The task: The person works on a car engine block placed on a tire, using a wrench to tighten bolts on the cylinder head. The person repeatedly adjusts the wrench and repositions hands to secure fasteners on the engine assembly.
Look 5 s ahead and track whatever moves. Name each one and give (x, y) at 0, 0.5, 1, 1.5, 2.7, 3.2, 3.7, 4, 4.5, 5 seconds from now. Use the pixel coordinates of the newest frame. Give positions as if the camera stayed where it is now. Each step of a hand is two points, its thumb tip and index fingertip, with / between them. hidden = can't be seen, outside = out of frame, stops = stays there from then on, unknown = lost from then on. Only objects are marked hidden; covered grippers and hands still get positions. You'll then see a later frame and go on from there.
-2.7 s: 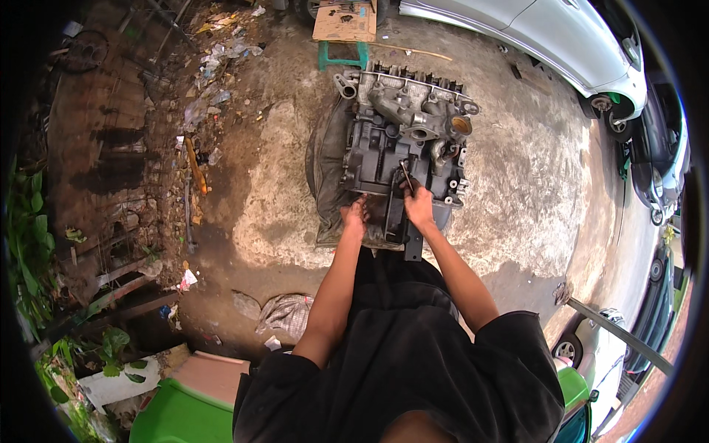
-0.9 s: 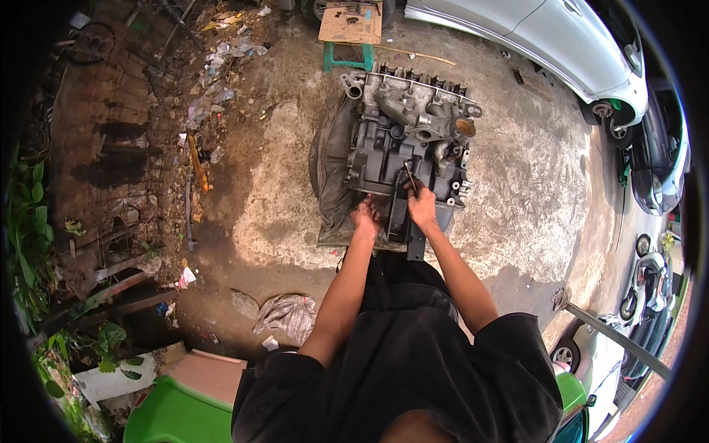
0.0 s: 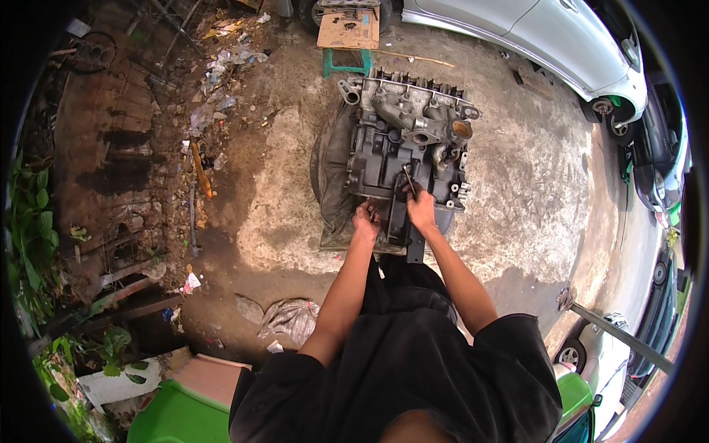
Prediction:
metal wrench: (410, 183) (410, 184) (410, 183) (406, 185) (377, 213) (378, 215) (378, 216) (380, 216) (369, 216) (352, 202)
left hand: (367, 201)/(368, 200) (364, 198)/(363, 200) (365, 199)/(364, 199) (370, 197)/(371, 202) (329, 197)/(337, 202) (323, 199)/(331, 204) (315, 199)/(321, 205) (326, 191)/(332, 191) (353, 195)/(361, 176) (304, 174)/(306, 166)
right hand: (411, 193)/(407, 190) (411, 191)/(407, 189) (410, 192)/(407, 189) (410, 189)/(407, 189) (380, 213)/(377, 207) (383, 214)/(378, 208) (383, 212)/(379, 206) (383, 212)/(381, 206) (370, 213)/(364, 205) (347, 197)/(347, 199)

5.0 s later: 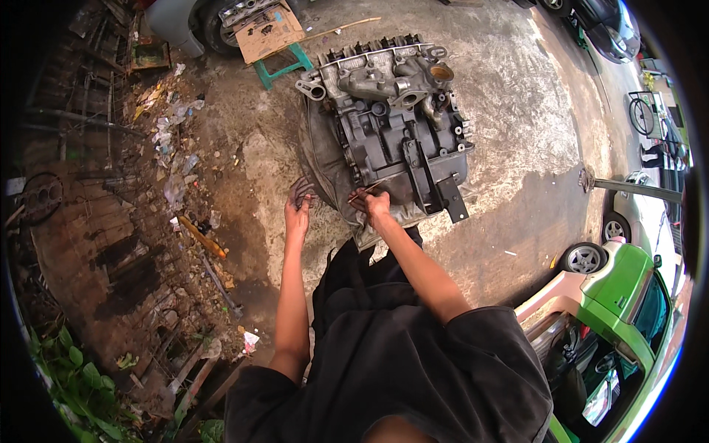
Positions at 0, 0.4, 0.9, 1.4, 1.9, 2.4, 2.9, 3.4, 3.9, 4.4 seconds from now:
metal wrench: (367, 192) (370, 188) (391, 193) (392, 188) (395, 187) (397, 186) (387, 187) (377, 189) (368, 191) (374, 193)
left hand: (309, 191)/(306, 182) (333, 185)/(329, 173) (318, 197)/(316, 186) (339, 197)/(338, 185) (331, 199)/(329, 189) (333, 198)/(332, 188) (333, 199)/(331, 188) (332, 197)/(330, 187) (320, 201)/(319, 191) (312, 204)/(310, 195)
right hand: (358, 190)/(360, 191) (355, 187)/(353, 188) (395, 199)/(399, 199) (393, 192)/(402, 194) (397, 192)/(405, 190) (398, 191)/(406, 189) (400, 189)/(407, 185) (397, 188)/(404, 186) (362, 187)/(361, 189) (365, 193)/(364, 193)

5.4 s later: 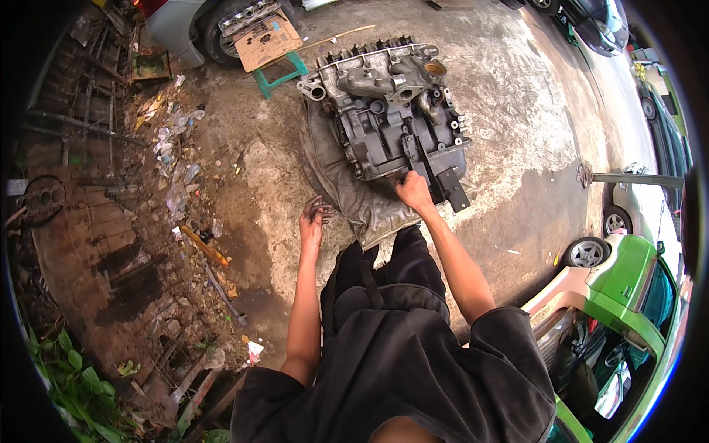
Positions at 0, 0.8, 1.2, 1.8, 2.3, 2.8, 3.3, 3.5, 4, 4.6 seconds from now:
metal wrench: (400, 181) (379, 186) (375, 189) (409, 174) (420, 138) (419, 152) stops
left hand: (323, 205)/(322, 196) (336, 198)/(336, 189) (324, 205)/(324, 198) (348, 194)/(348, 195) (391, 176)/(382, 177) (378, 182)/(376, 185) (369, 184)/(376, 184) (369, 183)/(374, 182) (375, 180)/(378, 181) (377, 182)/(379, 180)
right hand: (398, 183)/(407, 180) (371, 186)/(369, 189) (362, 188)/(360, 191) (402, 182)/(399, 184) (418, 148)/(414, 149) (418, 161)/(415, 162) stops

